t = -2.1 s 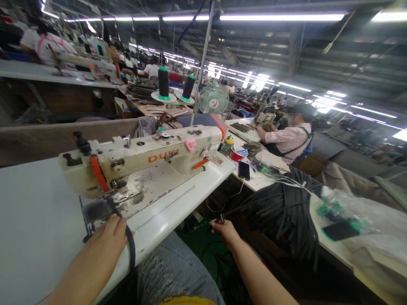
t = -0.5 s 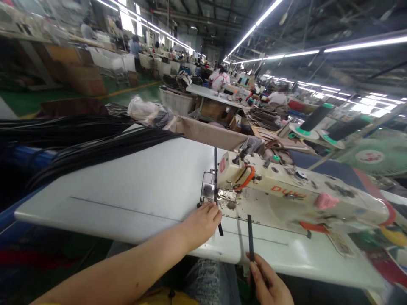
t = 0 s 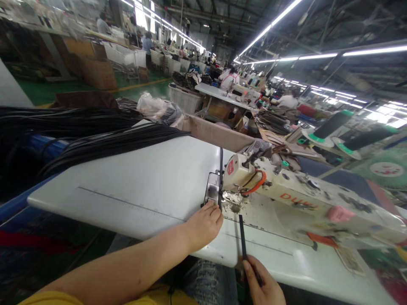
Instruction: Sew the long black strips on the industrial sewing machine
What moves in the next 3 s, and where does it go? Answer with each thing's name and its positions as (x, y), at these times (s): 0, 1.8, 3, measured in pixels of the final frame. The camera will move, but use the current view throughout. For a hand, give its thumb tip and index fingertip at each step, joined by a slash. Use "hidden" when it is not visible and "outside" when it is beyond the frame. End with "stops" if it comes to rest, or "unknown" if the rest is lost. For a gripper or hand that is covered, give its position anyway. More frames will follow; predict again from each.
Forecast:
long black strip: (221, 168) (226, 159) (208, 157)
long black strip: (244, 246) (219, 216) (222, 205)
small thread snips: (257, 274) (225, 231) (229, 225)
left hand: (219, 221)/(222, 215) (220, 181)/(224, 174) (212, 170)/(206, 174)
right hand: (244, 262)/(242, 256) (221, 226)/(219, 215) (225, 219)/(220, 216)

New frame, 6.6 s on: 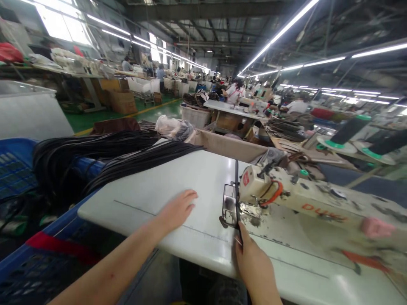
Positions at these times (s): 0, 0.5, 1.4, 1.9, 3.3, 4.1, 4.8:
long black strip: (238, 212) (239, 220) (238, 208) (237, 193) (237, 179) (226, 171) (217, 176)
small thread snips: (238, 241) (237, 246) (253, 249) (252, 249) (251, 250) stops
left hand: (192, 204)/(198, 197) (234, 232)/(240, 225) (235, 236)/(241, 225) (237, 235)/(240, 222) (233, 203)/(238, 202) (233, 203)/(233, 202) (230, 208)/(232, 208)
right hand: (239, 238)/(240, 224) (239, 241)/(241, 227) (249, 241)/(248, 235) (249, 243)/(248, 235) (251, 247)/(248, 238) (251, 249)/(248, 240) (251, 251)/(247, 242)

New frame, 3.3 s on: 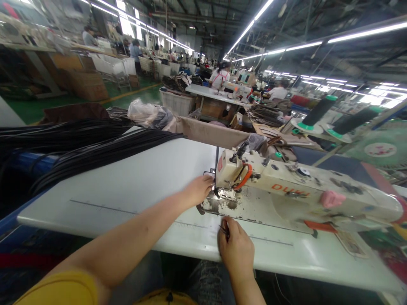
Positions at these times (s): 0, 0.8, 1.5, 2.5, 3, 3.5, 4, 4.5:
long black strip: (216, 165) (204, 158) (196, 163) (182, 188) (170, 191) (177, 183) (205, 231) (204, 230)
small thread snips: (226, 230) (225, 231) (224, 231) (235, 237) (293, 293) outside outside hidden
left hand: (212, 188)/(217, 188) (212, 189)/(213, 188) (208, 194)/(211, 194) (213, 231)/(216, 215) (210, 219)/(216, 216) (205, 217)/(215, 216) (204, 217)/(211, 211) (201, 214)/(210, 213)
right hand: (227, 228)/(224, 220) (227, 230)/(224, 222) (227, 231)/(224, 224) (232, 232)/(227, 226) (295, 286)/(280, 288) outside outside outside

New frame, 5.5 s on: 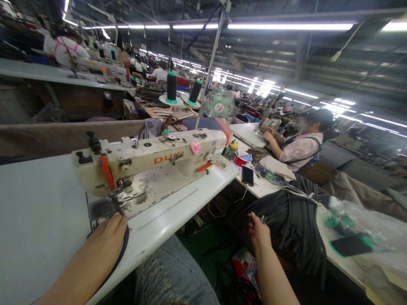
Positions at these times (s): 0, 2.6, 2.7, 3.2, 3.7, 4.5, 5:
long black strip: (124, 246) (92, 179) (92, 178) (92, 172) (93, 167) (95, 162) (96, 160)
long black strip: (254, 217) (155, 215) (154, 215) (150, 220) (144, 225) (117, 221) (117, 220)
small thread snips: (262, 219) (177, 222) (177, 222) (172, 226) (165, 230) (140, 227) (139, 226)
left hand: (109, 234)/(127, 219) (127, 222)/(129, 212) (128, 222)/(128, 212) (114, 223)/(122, 208) (113, 215)/(120, 205) unknown
right hand: (249, 210)/(249, 216) (165, 222)/(166, 214) (163, 225)/(164, 216) (159, 229)/(160, 220) (152, 232)/(153, 225) (132, 229)/(129, 220) (131, 227)/(128, 218)

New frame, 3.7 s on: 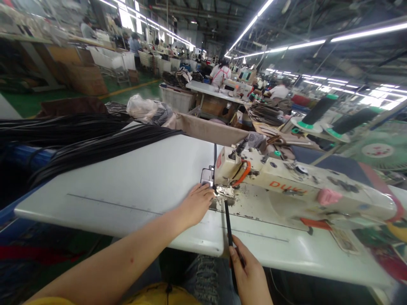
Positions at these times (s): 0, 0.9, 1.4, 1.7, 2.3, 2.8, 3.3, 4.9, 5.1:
long black strip: (215, 159) (216, 156) (217, 154) (213, 156) (195, 160) (174, 164) (170, 163) outside outside
long black strip: (230, 233) (215, 211) (215, 209) (215, 210) (213, 189) stops
small thread snips: (240, 255) (221, 228) (221, 226) (225, 224) (203, 207) (190, 196) (211, 216) (214, 219) (214, 220)
right hand: (231, 245)/(228, 235) (217, 225)/(215, 213) (217, 222)/(215, 211) (220, 218)/(220, 208) (204, 197)/(198, 204) (192, 188)/(187, 199) (214, 215)/(215, 199) (213, 215)/(215, 203) (213, 215)/(215, 203)

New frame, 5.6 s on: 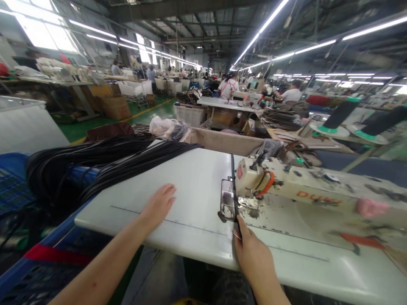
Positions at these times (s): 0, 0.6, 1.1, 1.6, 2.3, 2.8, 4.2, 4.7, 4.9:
long black strip: (236, 206) (237, 219) (236, 217) (234, 200) (232, 181) (233, 174) (217, 167) (213, 172) (215, 179)
small thread snips: (237, 236) (252, 242) (255, 238) (255, 239) (254, 240) (252, 239) stops
left hand: (173, 197)/(175, 189) (234, 226)/(238, 215) (241, 230)/(237, 211) (236, 226)/(237, 213) (229, 222)/(237, 211) (229, 213)/(236, 204) (229, 199)/(229, 200) (229, 207)/(230, 207) (233, 215)/(233, 212)
right hand: (239, 231)/(238, 217) (245, 231)/(245, 223) (252, 234)/(249, 225) (252, 235)/(250, 226) (252, 236)/(249, 227) (253, 237)/(249, 228) (254, 241)/(249, 230) stops

